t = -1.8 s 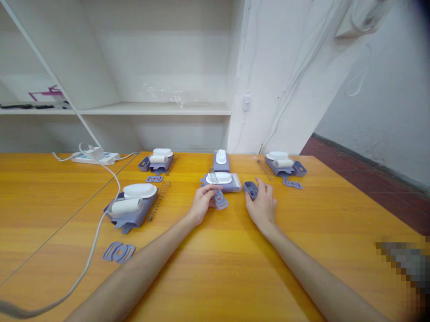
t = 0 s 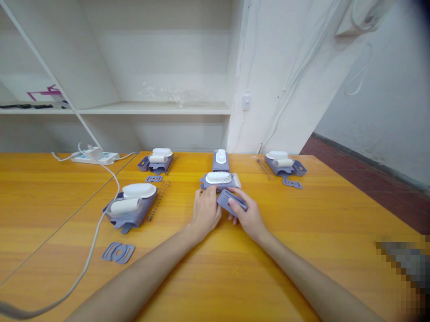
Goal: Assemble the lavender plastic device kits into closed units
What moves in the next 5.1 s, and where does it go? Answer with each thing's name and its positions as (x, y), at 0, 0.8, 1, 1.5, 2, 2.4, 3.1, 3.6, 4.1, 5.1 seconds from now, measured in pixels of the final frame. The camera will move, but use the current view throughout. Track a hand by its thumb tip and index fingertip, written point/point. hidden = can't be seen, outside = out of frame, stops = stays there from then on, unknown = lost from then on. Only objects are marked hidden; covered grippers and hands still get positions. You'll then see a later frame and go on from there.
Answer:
lavender device body with white oval top: (220, 182) (220, 182) (220, 182) (220, 182) (220, 182) (220, 182) (220, 182) (220, 182) (221, 182) (233, 197)
lavender plastic end cap: (232, 202) (245, 193) (238, 195) (238, 193) (236, 194) (236, 194) (233, 198) (249, 188) (249, 188) (262, 187)
wire spring with lavender slotted plate: (218, 188) (206, 192) (203, 192) (196, 195) (194, 200) (194, 201) (195, 199) (225, 190) (224, 190) (227, 186)
left hand: (219, 200)/(220, 190) (222, 199)/(226, 192) (224, 203)/(227, 197) (228, 201)/(219, 200) (221, 201)/(225, 193) (224, 201)/(223, 196) (226, 202)/(224, 202) (224, 198)/(219, 180) (224, 194)/(212, 177) (229, 207)/(226, 205)
right hand: (231, 200)/(229, 189) (247, 188)/(243, 190) (244, 189)/(237, 198) (245, 187)/(239, 196) (241, 187)/(236, 197) (241, 188)/(236, 198) (233, 196)/(228, 193) (256, 185)/(247, 193) (256, 187)/(249, 190) (272, 184)/(261, 189)

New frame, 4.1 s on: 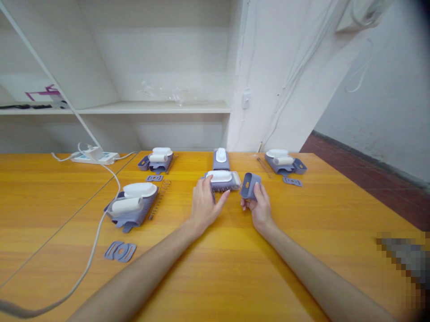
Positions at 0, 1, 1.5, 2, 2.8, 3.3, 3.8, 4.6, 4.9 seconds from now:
lavender device body with white oval top: (221, 181) (234, 196) (242, 200) (241, 200) (239, 201) (235, 202) (215, 194) (212, 187) (213, 189)
lavender plastic end cap: (250, 186) (263, 185) (263, 184) (263, 183) (260, 183) (259, 183) (261, 183) (265, 184) (268, 184)
wire spring with lavender slotted plate: (224, 189) (228, 184) (237, 174) (236, 177) (236, 179) (236, 178) (235, 175) (233, 174) (251, 162)
left hand: (225, 192)/(213, 176) (230, 205)/(227, 203) (236, 222)/(243, 196) (242, 225)/(240, 206) (243, 230)/(241, 197) (244, 235)/(240, 193) (236, 207)/(220, 189) (228, 196)/(211, 177) (230, 200)/(216, 180)
right hand: (256, 185)/(250, 188) (273, 182)/(262, 187) unknown

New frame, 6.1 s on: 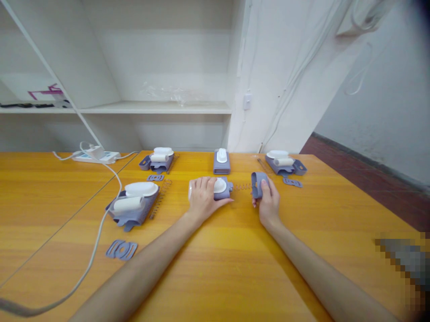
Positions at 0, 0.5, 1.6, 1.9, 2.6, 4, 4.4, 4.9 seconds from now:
lavender device body with white oval top: (211, 189) (215, 191) (219, 193) (218, 193) (218, 194) (218, 196) (222, 192) (225, 194)
lavender plastic end cap: (259, 185) (243, 194) (246, 194) (246, 195) (245, 196) (242, 197) (247, 193) (248, 196)
left hand: (231, 200)/(217, 180) (233, 204)/(221, 182) (235, 211)/(226, 187) (235, 211)/(227, 187) (234, 211)/(227, 189) (232, 207)/(229, 192) (228, 194)/(213, 175) (231, 210)/(221, 181)
right hand: (263, 182)/(259, 176) (242, 189)/(240, 182) (239, 191)/(245, 185) (239, 192)/(243, 184) (239, 192)/(242, 186) (234, 194)/(236, 187) (240, 189)/(243, 182) (242, 190)/(243, 185)

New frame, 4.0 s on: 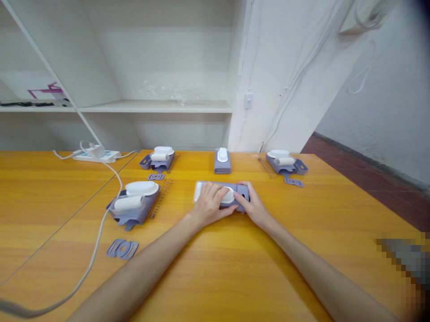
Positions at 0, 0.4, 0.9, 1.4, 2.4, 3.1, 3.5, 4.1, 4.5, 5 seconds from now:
lavender device body with white oval top: (219, 195) (223, 191) (226, 193) (228, 196) (228, 191) (225, 207) (226, 211) stops
lavender plastic end cap: (243, 197) (248, 193) (249, 195) (251, 198) (249, 193) (234, 224) (234, 232) stops
left hand: (233, 207)/(230, 191) (229, 194)/(214, 174) (232, 209)/(221, 180) (231, 211)/(222, 183) (230, 198)/(221, 178) (223, 194)/(224, 183) (221, 194)/(225, 182) (214, 185)/(217, 177) (217, 186)/(219, 177) (220, 185)/(217, 184)
right hand: (235, 194)/(237, 186) (241, 188)/(244, 182) (243, 189)/(244, 185) (245, 190)/(245, 186) (249, 186)/(248, 182) (231, 204)/(235, 205) (228, 202)/(227, 190) (220, 199)/(220, 184) (222, 199)/(221, 184) (232, 198)/(229, 186)

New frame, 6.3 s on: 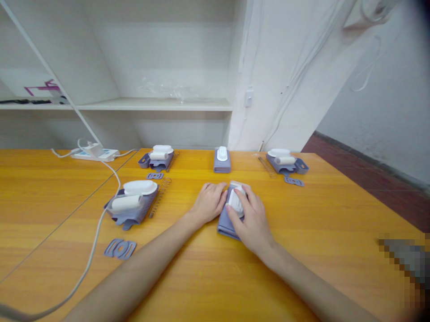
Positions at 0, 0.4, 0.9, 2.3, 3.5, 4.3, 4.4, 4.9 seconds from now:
lavender plastic end cap: (228, 229) (233, 229) (243, 235) stops
left hand: (227, 195)/(229, 188) (225, 195)/(228, 185) (228, 203)/(235, 189) (228, 198)/(232, 189) (231, 198)/(233, 192) (232, 201)/(230, 193) (232, 200)/(229, 194) (232, 200)/(225, 196)
right hand: (230, 206)/(234, 189) (232, 209)/(232, 190) (238, 215)/(235, 191) stops

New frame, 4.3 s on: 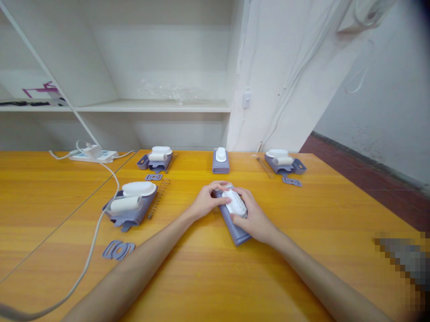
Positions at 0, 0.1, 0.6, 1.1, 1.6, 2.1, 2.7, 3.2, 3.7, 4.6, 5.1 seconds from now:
lavender device body with white oval top: (234, 212) (234, 212) (234, 212) (235, 213) (234, 212) (234, 212) (234, 212) (234, 211) (233, 210) (232, 207) (278, 201)
lavender plastic end cap: (241, 235) (241, 235) (241, 236) (242, 235) (242, 235) (241, 236) (241, 235) (241, 232) (235, 231) (234, 229) (287, 220)
left hand: (230, 201)/(229, 193) (230, 201)/(228, 194) (230, 200)/(223, 196) (230, 200)/(223, 196) (231, 201)/(227, 184) (229, 197)/(232, 190) (218, 187)/(219, 189) (226, 189)/(223, 182) (224, 194)/(226, 181) (219, 186)/(219, 180) (221, 188)/(219, 181)
right hand: (235, 215)/(231, 191) (235, 215)/(231, 192) (235, 215)/(231, 189) (234, 215)/(230, 191) (235, 216)/(233, 187) (234, 214)/(232, 189) (232, 212)/(233, 190) (237, 201)/(235, 188) (242, 198)/(234, 189) (226, 224)/(221, 206) (278, 215)/(276, 204)

